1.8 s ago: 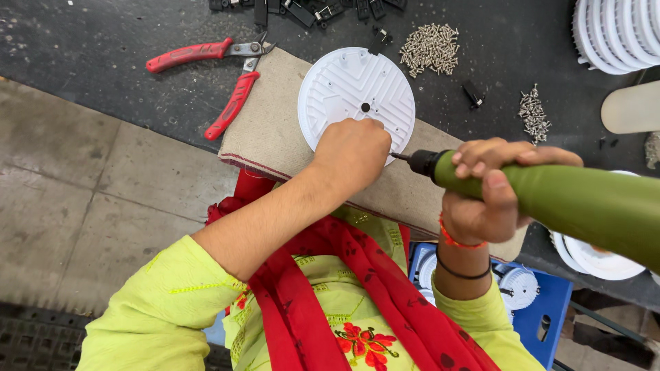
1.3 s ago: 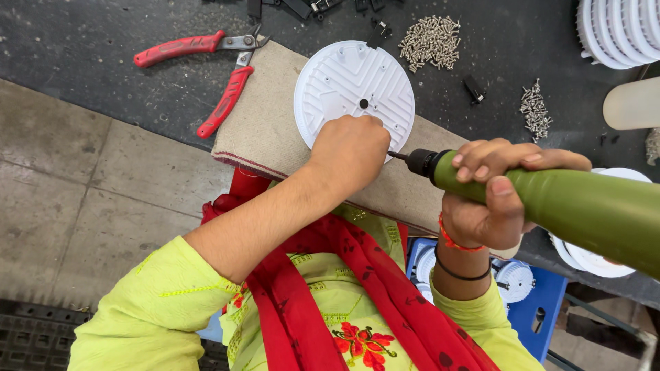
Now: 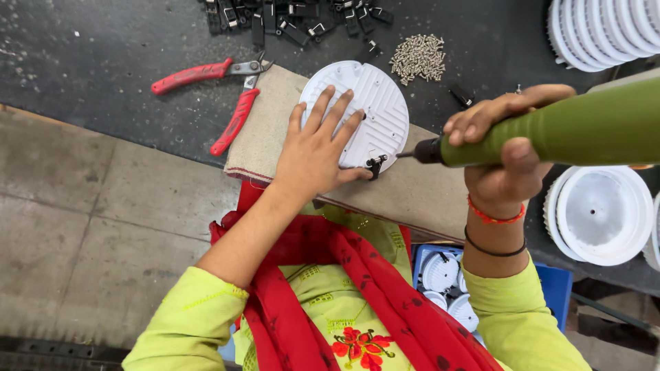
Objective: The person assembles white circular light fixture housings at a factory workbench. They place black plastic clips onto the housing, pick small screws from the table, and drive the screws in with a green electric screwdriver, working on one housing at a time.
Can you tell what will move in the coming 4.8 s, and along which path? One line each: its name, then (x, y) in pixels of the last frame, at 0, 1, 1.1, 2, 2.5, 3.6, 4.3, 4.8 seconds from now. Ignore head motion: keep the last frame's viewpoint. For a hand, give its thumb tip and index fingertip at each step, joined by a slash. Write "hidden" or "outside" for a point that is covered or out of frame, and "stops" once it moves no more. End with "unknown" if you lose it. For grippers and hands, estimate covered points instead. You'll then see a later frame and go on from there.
green electric screwdriver: (547, 134) (613, 65) (613, 65) (613, 65) (634, 106) (544, 147) (547, 184) (602, 111)
white circular housing: (354, 118) (354, 118) (354, 118) (354, 118) (354, 118) (354, 118) (354, 118) (363, 147)
black plastic clip: (375, 166) (375, 166) (375, 166) (375, 166) (375, 166) (375, 166) (375, 166) (377, 196)
left hand: (368, 176)/(362, 110) (371, 180)/(352, 125) (370, 180)/(351, 125) (371, 176)/(354, 123) (387, 171)/(363, 120) (391, 173)/(371, 119) (393, 179)/(378, 123) (390, 194)/(379, 181)
right hand: (518, 142)/(513, 112) (411, 85)/(409, 76) (411, 87)/(410, 79) (380, 171)/(379, 162) (626, 92)/outside (450, 143)/(465, 132) (437, 167)/(458, 152) (560, 148)/(578, 90)

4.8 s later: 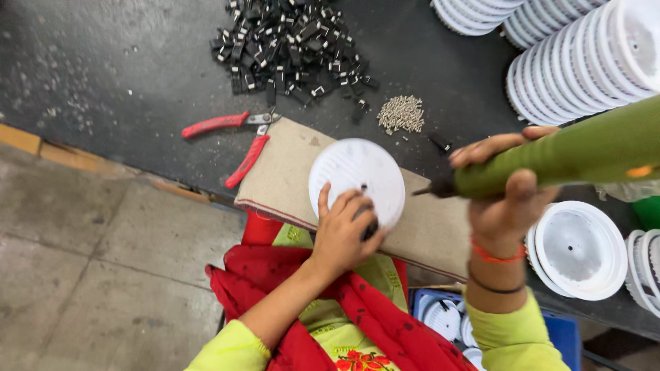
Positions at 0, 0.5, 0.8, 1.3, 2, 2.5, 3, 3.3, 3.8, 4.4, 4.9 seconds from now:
green electric screwdriver: (557, 157) (568, 173) (555, 168) (535, 212) (534, 227) (533, 199) (542, 184) (503, 93) stops
white circular housing: (357, 187) (365, 200) (348, 174) (360, 189) (360, 190) (359, 186) (364, 182) (360, 181) (350, 168) stops
black plastic clip: (369, 229) (332, 214) (326, 146) (342, 153) (345, 153) (347, 145) (353, 130) stops
black plastic clip: (360, 110) (360, 110) (360, 110) (360, 110) (360, 110) (360, 110) (366, 154) (370, 178) (375, 215) (371, 222) (368, 225)
left hand: (384, 232)/(373, 220) (335, 216)/(329, 180) (321, 148)/(319, 135) (339, 159)/(337, 150) (339, 160)/(337, 150) (345, 152)/(343, 142) (361, 104)/(352, 94) (343, 116)/(344, 108) (370, 220)/(374, 205) (356, 228)/(360, 218) (356, 223)/(353, 224)
right hand: (515, 181)/(525, 137) (589, 172)/(612, 136) (491, 180)/(509, 158) (447, 199)/(463, 188) (457, 219)/(471, 202) (455, 206)/(467, 187) (480, 205)/(467, 182) (364, 222)/(378, 200) (378, 224)/(375, 211) (376, 227)/(378, 220) (374, 228)/(370, 229)

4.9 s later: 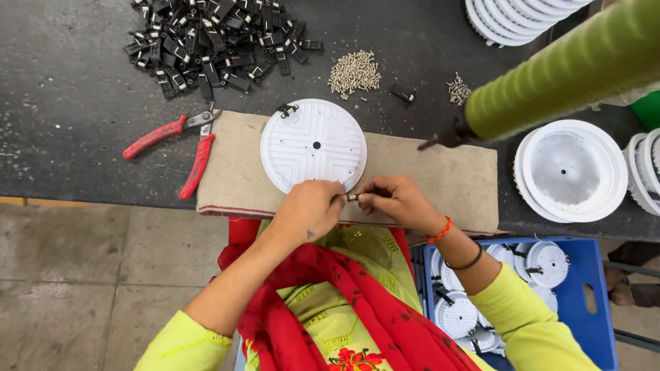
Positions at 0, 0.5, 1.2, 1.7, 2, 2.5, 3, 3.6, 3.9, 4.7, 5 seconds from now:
green electric screwdriver: (557, 74) (557, 74) (557, 74) (557, 74) (557, 74) (557, 74) (557, 74) (557, 74) (557, 74) (525, 131) (518, 131)
black plastic clip: (352, 197) (358, 207) (351, 188) (351, 188) (351, 188) (352, 188) (349, 178) (349, 178) (351, 174) (357, 171) hidden
left hand: (341, 198)/(339, 199) (345, 203)/(349, 211) (334, 175)/(330, 165) (355, 163)/(355, 156) (352, 161)/(351, 161) (346, 181)/(341, 179) (347, 178)/(337, 178) (350, 182)/(339, 183) (353, 180)/(342, 179) (356, 177)/(349, 178) (356, 174)/(353, 176)
right hand: (362, 198)/(359, 199) (367, 212)/(364, 220) (343, 196)/(358, 194) (346, 203)/(348, 191) (349, 203)/(351, 200) (360, 173)/(356, 169) (383, 106)/(370, 98) (372, 114)/(370, 108) (365, 177)/(361, 169) (519, 117)/(526, 88) (447, 128)/(471, 99)

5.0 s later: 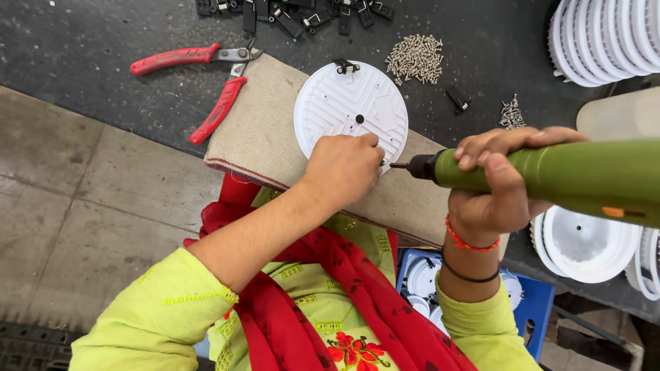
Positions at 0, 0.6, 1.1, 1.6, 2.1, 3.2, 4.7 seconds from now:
green electric screwdriver: (552, 175) (544, 190) (548, 183) (582, 141) (547, 101) stops
black plastic clip: hidden hidden hidden (371, 165) (344, 141) (358, 181) (431, 171)
left hand: (373, 166)/(368, 166) (372, 169)/(369, 172) (375, 176)/(372, 179) (370, 170)/(361, 163) (340, 143)/(337, 130) (361, 184)/(353, 177) (336, 176)/(343, 154)
right hand: (502, 155)/(540, 133) (485, 171)/(524, 145) (475, 171)/(506, 151) (532, 168)/(540, 104) (394, 150)/(397, 146) (367, 185)/(370, 176) (466, 128)/(460, 119)

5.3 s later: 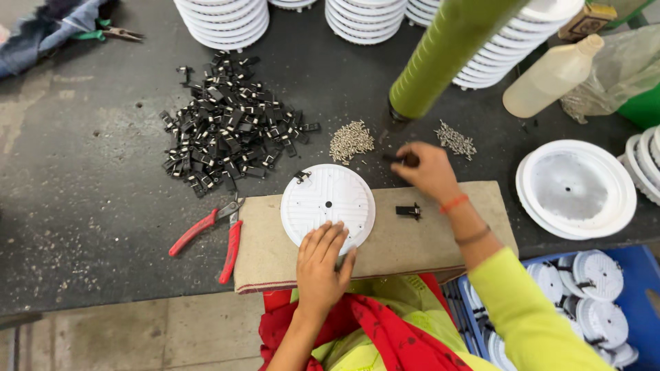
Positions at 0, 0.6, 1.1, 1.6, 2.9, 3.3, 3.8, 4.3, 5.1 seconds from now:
black plastic clip: (404, 159) (377, 230) (374, 235) (377, 245) (382, 272) (364, 237) (366, 241) (362, 233) (361, 233)
left hand: (351, 251)/(345, 231) (378, 235)/(376, 221) (370, 234)/(367, 229) (366, 255)/(367, 246) (377, 270)/(375, 275) (360, 227)/(344, 224) (358, 218)/(357, 213) (355, 233)/(345, 227) (363, 233)/(354, 233)
right hand: (393, 167)/(401, 154) (387, 228)/(388, 218) (386, 222)/(381, 219) (391, 246)/(386, 239) (391, 274)/(387, 276) (359, 246)/(375, 243) (367, 249)/(384, 242) (361, 252)/(361, 246) (446, 118)/(446, 112)

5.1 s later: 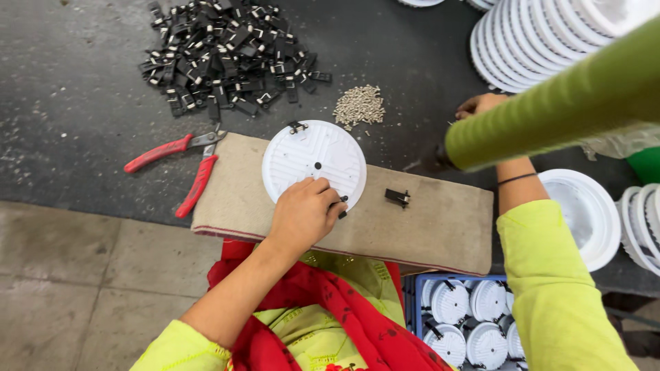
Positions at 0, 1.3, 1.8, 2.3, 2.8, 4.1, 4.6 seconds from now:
green electric screwdriver: (557, 103) (557, 103) (543, 102) (522, 186) (518, 198) (611, 122) (598, 88)
black plastic clip: (342, 206) (352, 201) (351, 205) (356, 203) (357, 205) (336, 201) (336, 201)
left hand: (342, 207)/(333, 205) (350, 208)/(340, 205) (351, 209)/(339, 208) (354, 211)/(342, 208) (355, 216)/(344, 213) (343, 208)/(319, 162) (344, 212)/(321, 167)
right hand: (458, 115)/(460, 110) (364, 207)/(357, 197) (499, 96)/(525, 61) (432, 176)/(448, 161) (415, 187)/(434, 172) (490, 201)/(454, 158) (462, 153)/(473, 153)

